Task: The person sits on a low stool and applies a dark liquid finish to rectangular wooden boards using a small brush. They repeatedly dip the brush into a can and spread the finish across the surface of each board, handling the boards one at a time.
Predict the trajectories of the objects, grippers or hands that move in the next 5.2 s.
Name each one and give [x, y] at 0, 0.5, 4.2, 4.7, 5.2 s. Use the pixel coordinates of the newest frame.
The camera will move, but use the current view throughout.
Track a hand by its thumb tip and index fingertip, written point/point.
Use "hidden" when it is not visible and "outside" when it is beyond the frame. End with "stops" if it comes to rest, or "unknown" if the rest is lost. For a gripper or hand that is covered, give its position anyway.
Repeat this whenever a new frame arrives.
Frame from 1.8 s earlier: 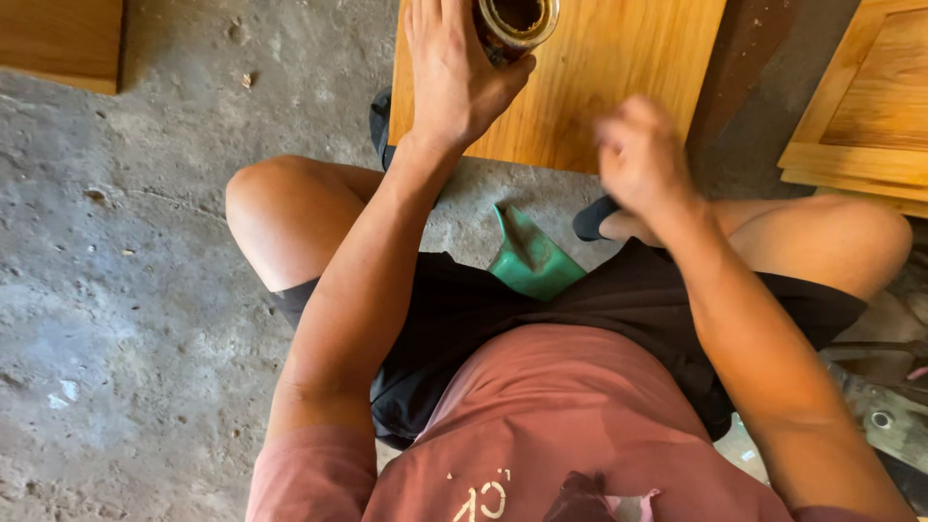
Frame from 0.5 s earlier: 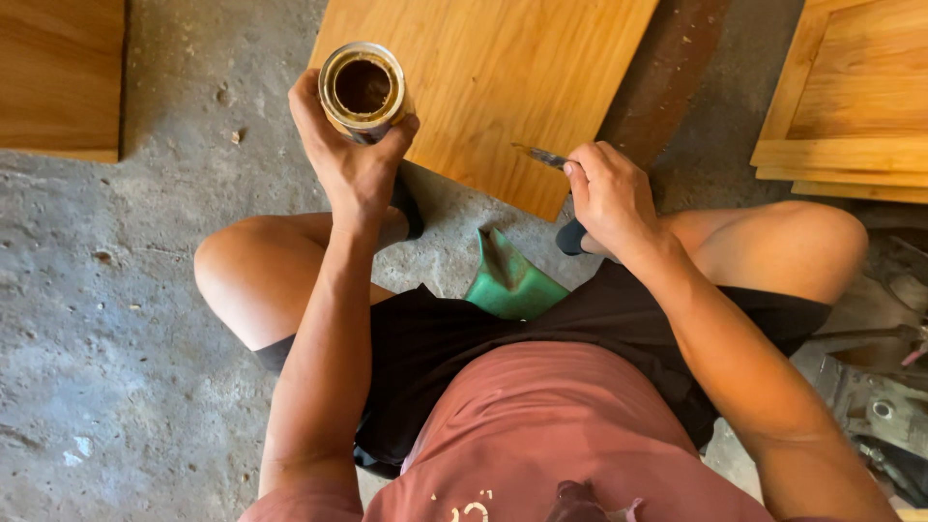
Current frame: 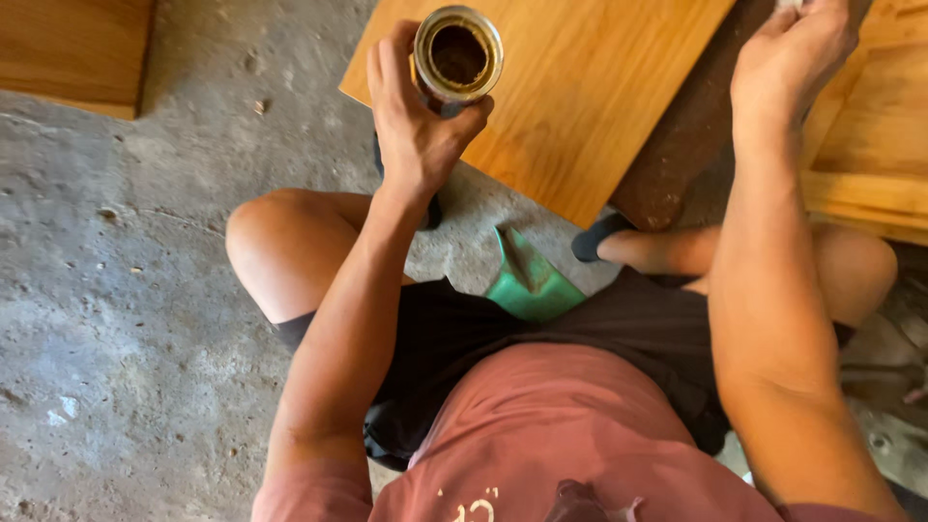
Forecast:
small open can of wood finish: [455, 59] [570, 114] hidden hidden [512, 78]
small brush: [575, 136] [605, 117] [563, 228] [571, 224] [564, 213]
left hand: [477, 102]/[418, 29] [551, 150]/[556, 65] unknown
right hand: [765, 17]/outside [639, 124]/[626, 113] [594, 230]/[567, 215] [601, 227]/[577, 215] [593, 213]/[571, 195]

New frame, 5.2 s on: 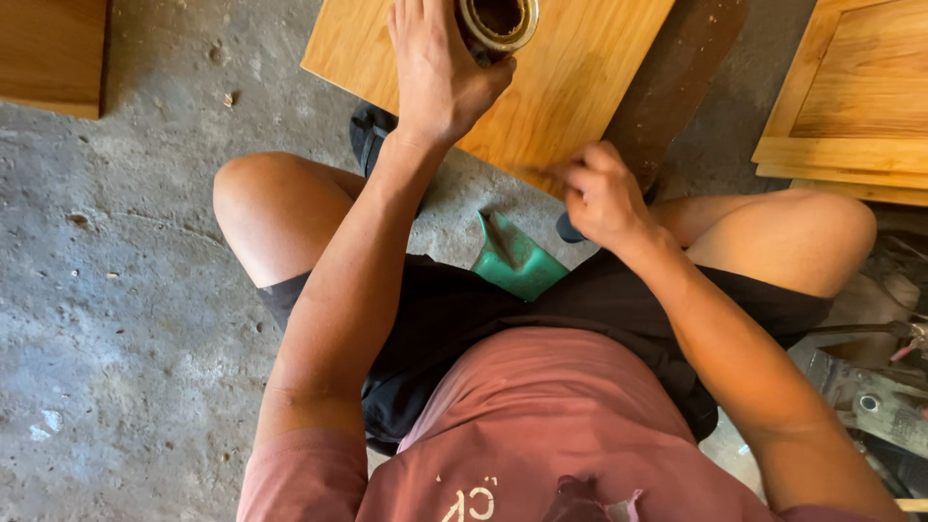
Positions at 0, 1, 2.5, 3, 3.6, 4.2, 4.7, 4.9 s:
small open can of wood finish: [496, 23] [514, 14] [524, 25] [525, 29] [523, 26] [518, 31] [523, 33] [532, 41]
small brush: [552, 173] [580, 95] [599, 21] outside outside outside [690, 4] [667, 42]
left hand: [502, 51]/outside [516, 60]/outside [524, 71]/outside [523, 75]/outside [521, 70]/outside [516, 70]/outside [520, 72]/outside [523, 74]/outside
right hand: [582, 172]/[559, 153] [624, 99]/[603, 81] [634, 27]/[621, 17] outside outside outside [710, 20]/outside [685, 78]/[673, 55]

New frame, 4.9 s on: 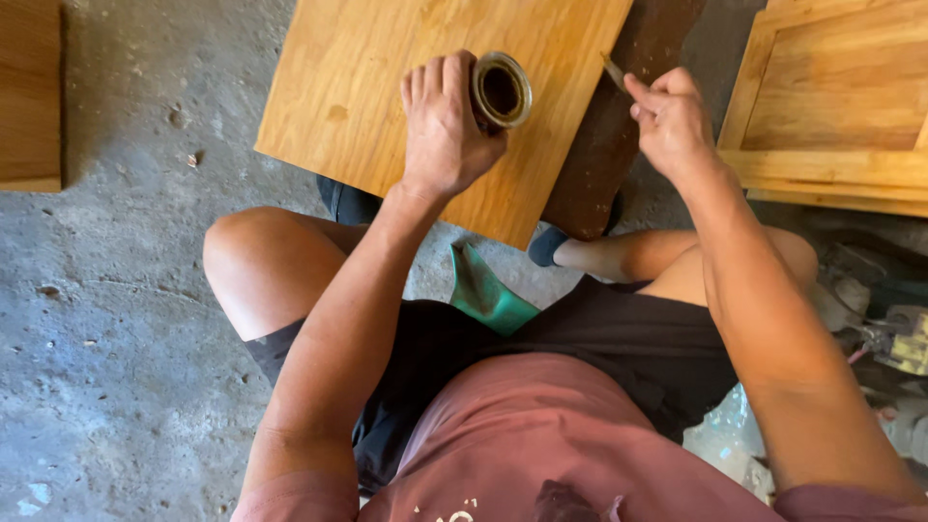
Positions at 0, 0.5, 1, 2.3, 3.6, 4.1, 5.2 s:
small open can of wood finish: [496, 93] [493, 92] [497, 92] [584, 129] [658, 131] [640, 140] [472, 205]
small brush: [619, 77] [605, 84] [608, 77] [636, 73] [735, 85] [692, 90] [501, 209]
flat rectangular wooden board: [447, 80] [447, 80] [447, 80] [447, 80] hidden [442, 104] [480, 77]
left hand: [492, 122]/[470, 59] [493, 125]/[468, 61] [494, 128]/[473, 59] [496, 196]/[451, 165] outside [425, 248]/[434, 223] [462, 228]/[446, 177]
right hand: [640, 107]/[626, 88] [631, 105]/[613, 90] [634, 98]/[620, 82] [581, 132]/[608, 110] [663, 126]/[689, 117] [624, 145]/[668, 123] [531, 195]/[522, 195]

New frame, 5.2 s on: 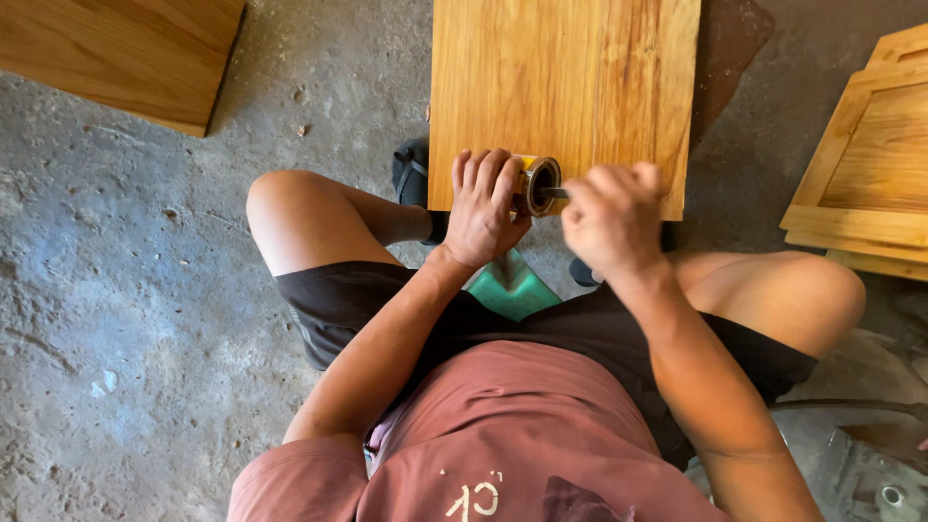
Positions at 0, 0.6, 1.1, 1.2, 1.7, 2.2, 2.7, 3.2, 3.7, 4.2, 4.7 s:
small open can of wood finish: [532, 186] [500, 92] [510, 95] [509, 94] [512, 96] [510, 95] [511, 91] [512, 97] [512, 96] [515, 97] [509, 89]
small brush: [557, 193] [609, 62] [597, 47] [596, 41] [601, 55] [615, 1] outside outside outside hidden hidden
left hand: [519, 207]/[515, 154] [512, 115]/[479, 75] [524, 125]/[483, 74] [523, 125]/[482, 75] [522, 123]/[483, 74] [525, 121]/[483, 73] [524, 124]/[482, 72] [524, 125]/[484, 74] [526, 123]/[486, 75] [527, 129]/[489, 77] [522, 116]/[480, 67]
right hand: [586, 185]/[578, 183] [624, 81]/[618, 59] [629, 71]/[617, 54] [626, 69]/[613, 52] [625, 64]/[617, 52] [635, 16]/outside [633, 4]/outside [625, 1]/outside [620, 11]/outside [597, 17]/outside [556, 4]/outside

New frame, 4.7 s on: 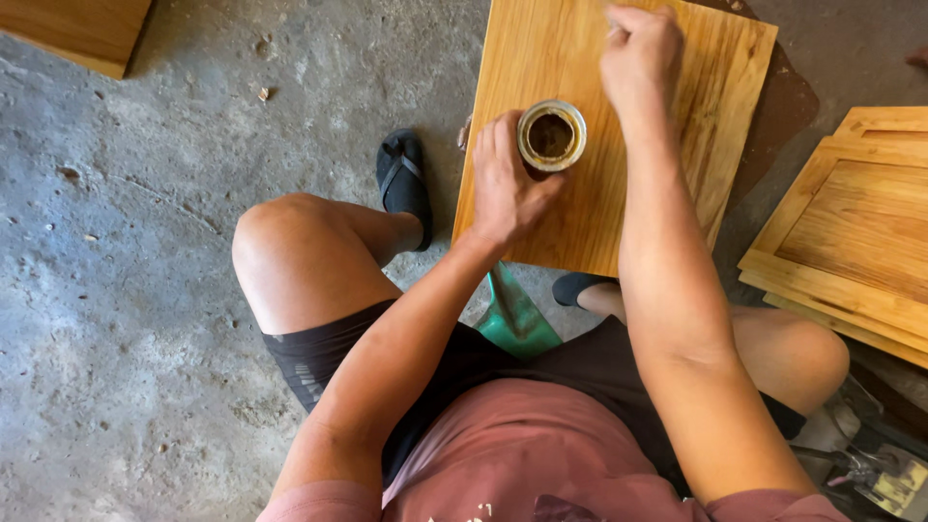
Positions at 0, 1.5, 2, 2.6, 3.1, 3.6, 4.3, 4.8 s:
small open can of wood finish: [550, 138] [448, 61] [559, 161] [512, 182] [497, 188] [520, 186] [566, 215] [563, 212]
small brush: hidden [519, 59] [591, 159] [684, 248] [645, 266] [629, 280] stops
flat rectangular wooden board: [609, 138] [609, 138] [609, 138] [609, 138] [590, 174] [589, 192] [593, 212] [593, 212]
left hand: [557, 169]/[520, 106] [486, 81]/[416, 40] [543, 185]/[543, 129] [534, 210]/[487, 159] [511, 219]/[491, 169] [530, 215]/[503, 163] [574, 236]/[557, 192] [573, 237]/[558, 194]
right hand: [605, 30]/[598, 5] [555, 80]/[542, 66] [667, 178]/[639, 171] [703, 275]/[701, 273] [661, 290]/[659, 291] [646, 300]/[639, 285] stops

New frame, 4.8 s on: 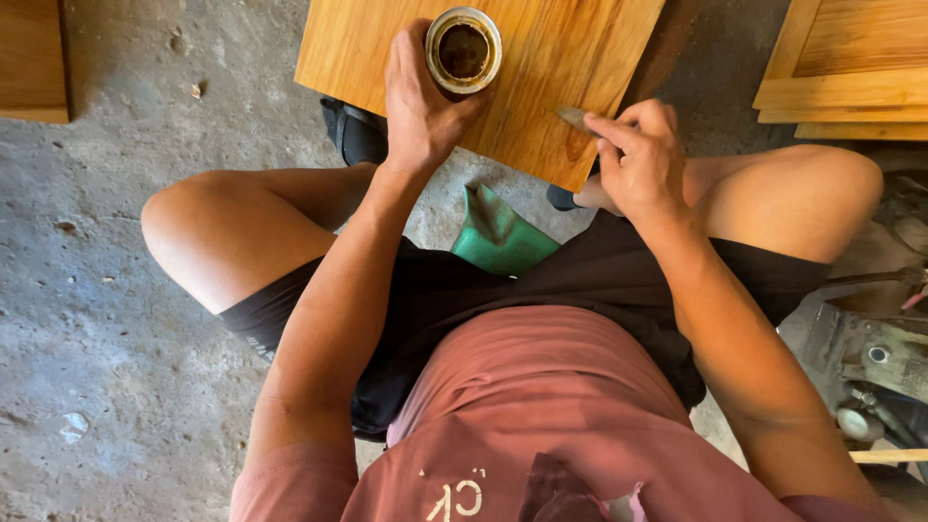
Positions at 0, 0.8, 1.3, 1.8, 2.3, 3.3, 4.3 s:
small open can of wood finish: [463, 52] [465, 55] [466, 37] [468, 29] [463, 40] [468, 43] [461, 37]
small brush: [580, 119] [579, 145] [657, 9] [656, 6] [616, 27] outside outside
left hand: [487, 79]/[446, 30] [490, 85]/[443, 23] [489, 72]/[434, 10] [497, 70]/[442, 8] [487, 67]/[437, 10] [491, 72]/[442, 12] [479, 70]/[432, 14]
right hand: [605, 136]/[593, 114] [605, 138]/[589, 125] [678, 31]/[667, 11] [668, 47]/[659, 18] [647, 43]/[636, 19] [645, 19]/outside [625, 26]/outside

